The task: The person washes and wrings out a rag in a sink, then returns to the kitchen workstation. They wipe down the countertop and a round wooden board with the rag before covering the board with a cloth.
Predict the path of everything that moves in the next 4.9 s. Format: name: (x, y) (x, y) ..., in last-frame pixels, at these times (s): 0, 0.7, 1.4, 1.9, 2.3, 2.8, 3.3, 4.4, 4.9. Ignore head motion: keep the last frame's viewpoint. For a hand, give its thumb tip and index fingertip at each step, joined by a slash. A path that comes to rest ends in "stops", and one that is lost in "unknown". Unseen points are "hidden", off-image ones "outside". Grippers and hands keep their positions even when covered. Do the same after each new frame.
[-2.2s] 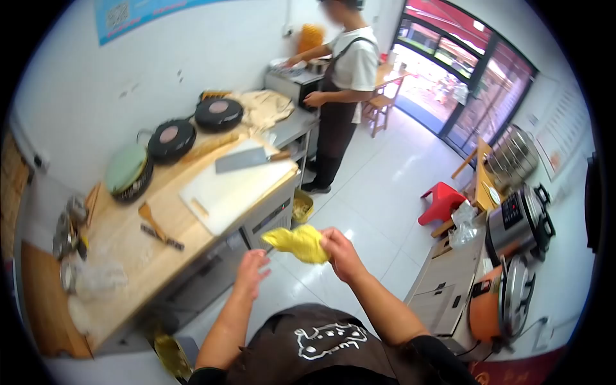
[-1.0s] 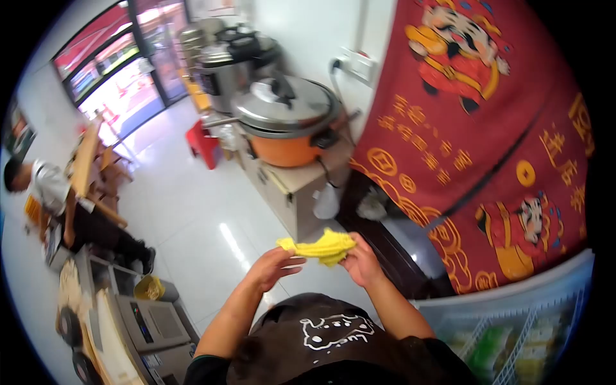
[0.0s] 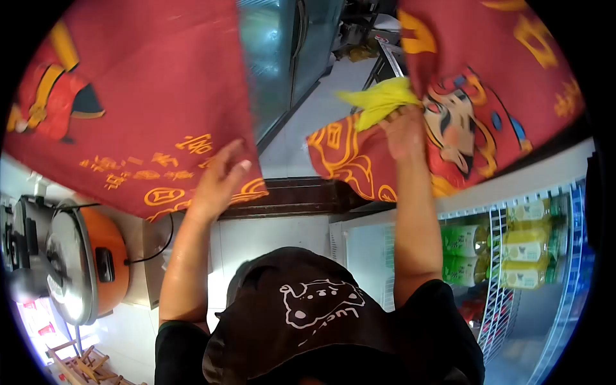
yellow rag: (382, 100) (447, 33) (415, 40) (424, 72) (415, 92) (422, 84) (415, 86) (433, 73) (455, 62)
red printed curtain panel: (144, 106) (229, 12) hidden hidden hidden hidden hidden hidden hidden
red printed curtain panel: (467, 111) (446, 91) (432, 63) hidden hidden hidden hidden hidden hidden
left hand: (246, 164)/(237, 141) (287, 27)/(292, 28) (409, 28)/(413, 40) (425, 59)/(420, 65) (418, 78)/(414, 82) (419, 85)/(417, 91) (420, 87)/(420, 93) (437, 71)/(437, 78) (456, 58)/(458, 64)
right hand: (408, 99)/(393, 90) (470, 38)/(460, 24) (433, 54)/(429, 51) (426, 74)/(436, 75) (410, 102)/(418, 107) (421, 70)/(421, 72) (423, 86)/(421, 88) (443, 77)/(446, 78) (469, 61)/(467, 69)

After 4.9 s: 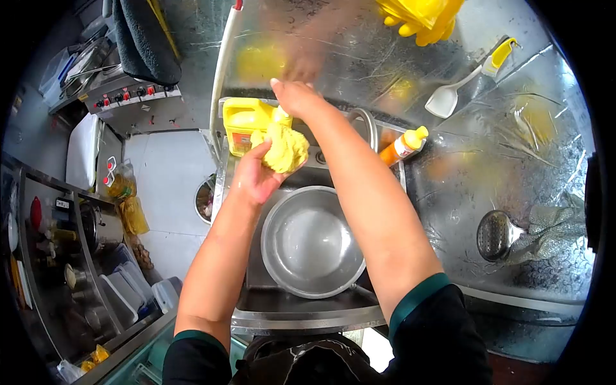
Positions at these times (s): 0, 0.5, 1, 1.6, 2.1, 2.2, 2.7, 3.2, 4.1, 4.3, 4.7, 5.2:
yellow rag: (282, 149) (284, 157) (288, 215) (326, 249) (319, 227) (328, 221) (299, 146) (295, 144) (327, 258) (322, 271) (333, 257) (329, 239)
left hand: (267, 137)/(280, 131) (259, 136)/(287, 133) (292, 201)/(307, 206) (319, 225)/(327, 233) (300, 204)/(310, 204) (293, 204)/(297, 203) (301, 77)/(296, 72) (305, 91)/(293, 85) (331, 228)/(338, 239) (315, 229)/(325, 234) (333, 235)/(342, 242) (307, 223)/(318, 225)
right hand: (274, 78)/(283, 89) (293, 73)/(292, 75) (287, 237)/(294, 234) (325, 219)/(327, 219) (331, 242)/(331, 235) (353, 223)/(342, 215) (318, 154)/(307, 135) (316, 150)/(300, 130) (326, 216)/(332, 221) (319, 233)/(322, 230) (341, 215)/(341, 217) (340, 237)/(334, 228)

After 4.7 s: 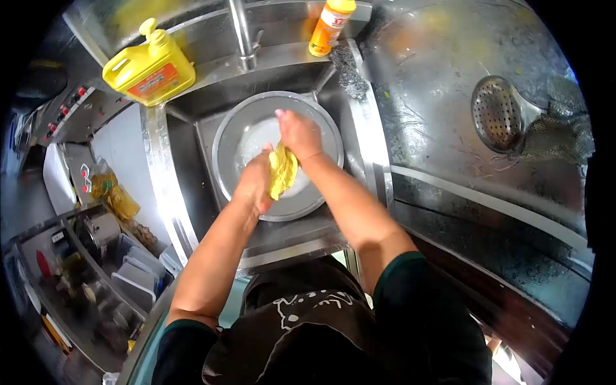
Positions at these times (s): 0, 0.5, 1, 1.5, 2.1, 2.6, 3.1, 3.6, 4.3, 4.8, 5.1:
yellow rag: (281, 170) (264, 151) (254, 143) (245, 137) (150, 71) (154, 69) (161, 133) (170, 145) (184, 161) (191, 184) (191, 157)
left hand: (268, 145)/(285, 150) (229, 141)/(249, 139) (220, 131)/(239, 124) (215, 121)/(238, 118) (137, 47)/(154, 15) (137, 53)/(158, 20) (149, 97)/(180, 111) (197, 135)/(212, 146) (206, 137)/(215, 156) (190, 144)/(208, 169) (189, 113)/(207, 137)
right hand: (277, 118)/(281, 120) (273, 145)/(268, 136) (272, 122)/(270, 117) (249, 96)/(244, 108) (169, 45)/(156, 46) (171, 37)/(154, 43) (130, 123)/(140, 111) (169, 144)/(179, 150) (143, 156)/(156, 148) (238, 154)/(244, 162) (188, 185)/(205, 178)

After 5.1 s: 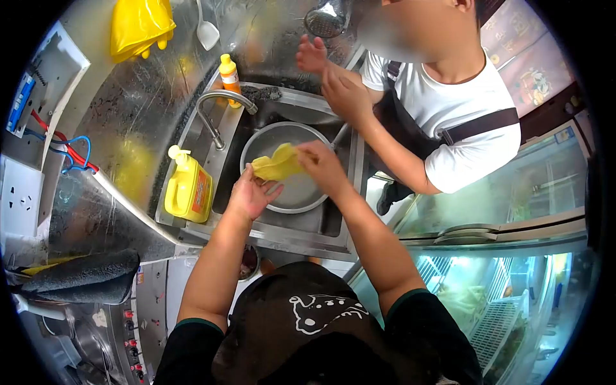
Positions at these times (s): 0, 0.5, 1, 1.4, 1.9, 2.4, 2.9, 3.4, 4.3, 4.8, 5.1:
yellow rag: (277, 165) (278, 175) (274, 171) (272, 168) (269, 182) (284, 146) (274, 139) (278, 169) (273, 145) (268, 162) (279, 164)
left hand: (248, 160)/(267, 161) (261, 162)/(274, 157) (271, 167)/(281, 166) (252, 155)/(262, 152) (271, 154)/(280, 164) (235, 123)/(218, 121) (255, 133)/(269, 139) (267, 150)/(275, 151) (258, 132)/(273, 130) (268, 150)/(276, 146) (268, 145)/(277, 148)
right hand: (296, 157)/(296, 153) (297, 174)/(291, 161) (250, 171)/(256, 170) (279, 148)/(277, 156) (255, 196)/(259, 177) (289, 140)/(292, 146) (274, 125)/(272, 125) (262, 130)/(267, 138) (285, 151)/(281, 147) (256, 163)/(258, 161) (277, 138)/(282, 138)

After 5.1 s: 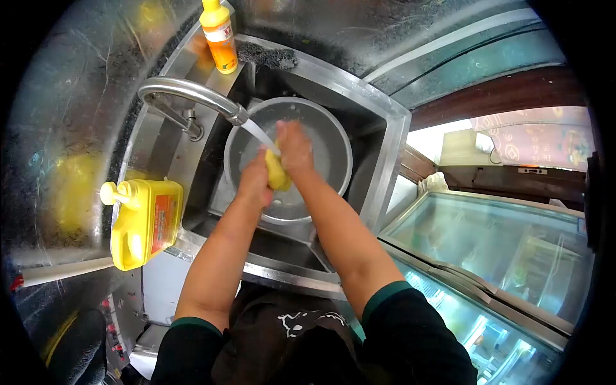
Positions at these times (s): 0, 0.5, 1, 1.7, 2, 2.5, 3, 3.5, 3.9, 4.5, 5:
yellow rag: (276, 171) (281, 164) (287, 157) (261, 153) (292, 154) (284, 150) (277, 146) (279, 157) (272, 162) (262, 168) (281, 165)
left hand: (264, 145)/(277, 146) (276, 161)/(275, 160) (264, 158)/(265, 152) (249, 140)/(260, 123) (255, 144)/(272, 154) (265, 153)/(277, 155) (240, 148)/(247, 147) (258, 150)/(268, 158) (269, 155)/(273, 153) (255, 156)/(269, 160) (278, 163)/(280, 162)
right hand: (280, 130)/(287, 129) (253, 155)/(263, 154) (281, 141)/(273, 129) (285, 160)/(279, 141) (256, 188)/(252, 182) (249, 165)/(251, 162) (301, 146)/(299, 133) (278, 162)/(280, 146) (242, 172)/(251, 174) (230, 187)/(235, 183) (270, 125)/(273, 111)

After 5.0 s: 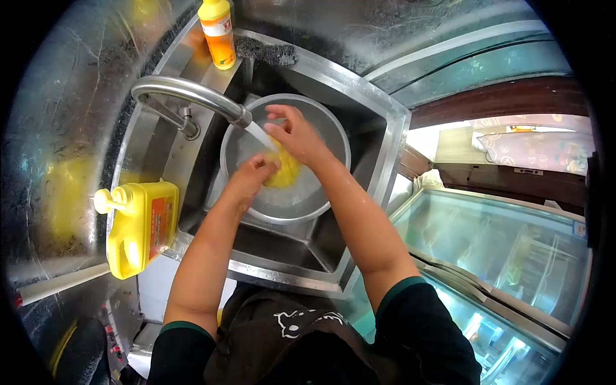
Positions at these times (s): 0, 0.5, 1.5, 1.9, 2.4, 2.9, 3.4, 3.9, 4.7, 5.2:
yellow rag: (281, 166) (270, 150) (266, 163) (290, 150) (262, 151) (255, 153) (260, 155) (286, 141) (271, 158) hidden
round steel basin: (286, 159) (286, 159) (286, 159) (285, 159) (292, 163) (323, 148) (285, 164) stops
left hand: (278, 163)/(280, 162) (243, 148)/(254, 149) (251, 138)/(265, 139) (295, 128)/(294, 131) (268, 122)/(269, 125) (250, 119)/(256, 119) (252, 126)/(262, 125) (270, 127)/(278, 124) (268, 124)/(267, 121) (297, 146)/(299, 132)
right hand: (271, 124)/(273, 110) (294, 149)/(286, 138) (313, 189)/(312, 201) (319, 194)/(325, 203) (338, 168)/(345, 163) (342, 153)/(345, 145) (337, 180)/(343, 178) (298, 156)/(295, 136) (274, 125)/(279, 130) (262, 143)/(261, 134)

